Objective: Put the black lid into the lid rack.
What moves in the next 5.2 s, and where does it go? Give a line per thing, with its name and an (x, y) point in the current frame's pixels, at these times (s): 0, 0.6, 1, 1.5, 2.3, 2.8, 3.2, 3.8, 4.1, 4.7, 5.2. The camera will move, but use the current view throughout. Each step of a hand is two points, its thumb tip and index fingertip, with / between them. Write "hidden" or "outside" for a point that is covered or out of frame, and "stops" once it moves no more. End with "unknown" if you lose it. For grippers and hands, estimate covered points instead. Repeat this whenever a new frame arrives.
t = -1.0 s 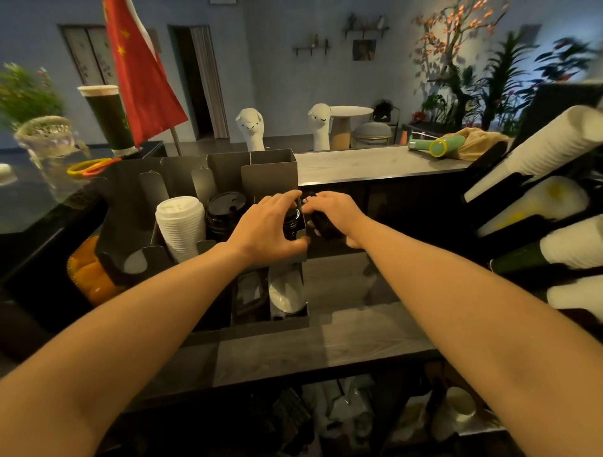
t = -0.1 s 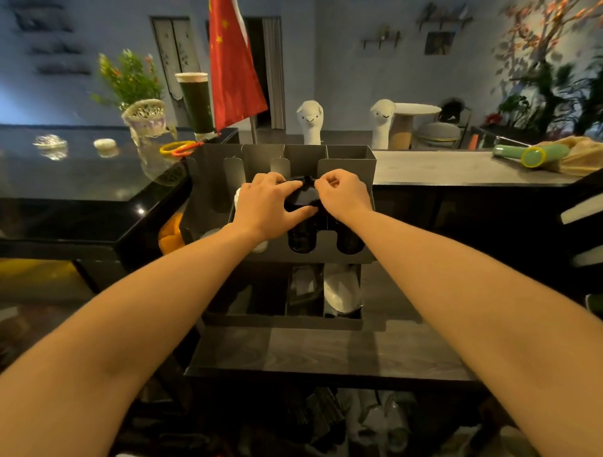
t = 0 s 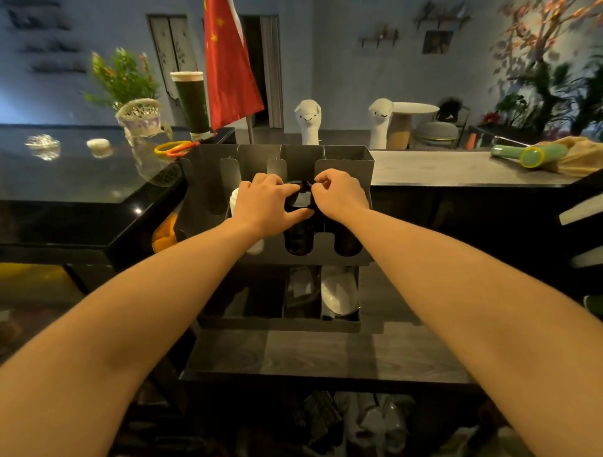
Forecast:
left hand: (310, 207)/(296, 181) (313, 206)/(298, 191) (302, 238)/(299, 195) (297, 246)/(289, 198) (293, 243)/(290, 203) (307, 236)/(297, 194) (343, 246)/(343, 200) (350, 241)/(347, 210) (346, 245)/(347, 215) (316, 254)/(316, 234) (258, 266)/(251, 241)
right hand: (316, 182)/(314, 177) (313, 190)/(314, 192) (312, 189)/(313, 192) (303, 238)/(304, 190) (305, 239)/(305, 199) (306, 238)/(305, 190) (360, 245)/(364, 199) (350, 243)/(358, 203) (354, 246)/(364, 210) (338, 239)/(340, 229) (249, 234)/(248, 199)

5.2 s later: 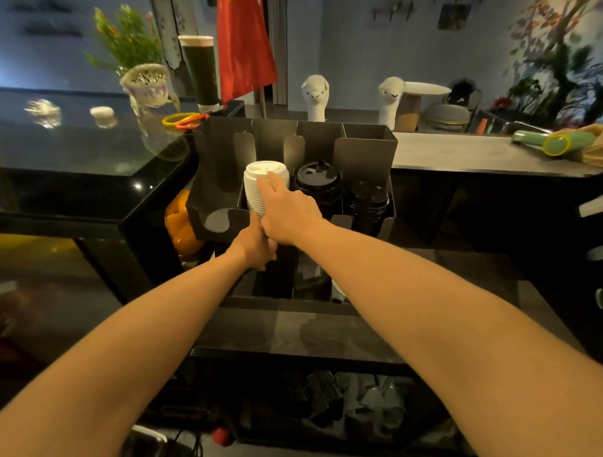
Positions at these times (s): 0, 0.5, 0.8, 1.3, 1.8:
left hand: (272, 247)/(263, 221) (255, 237)/(244, 224) (235, 242)/(218, 210) (222, 247)/(211, 244) (216, 245)/(210, 240)
right hand: (264, 214)/(265, 177) (262, 216)/(259, 183) (230, 228)/(219, 203) (221, 231)/(224, 223) (223, 226)/(225, 220)

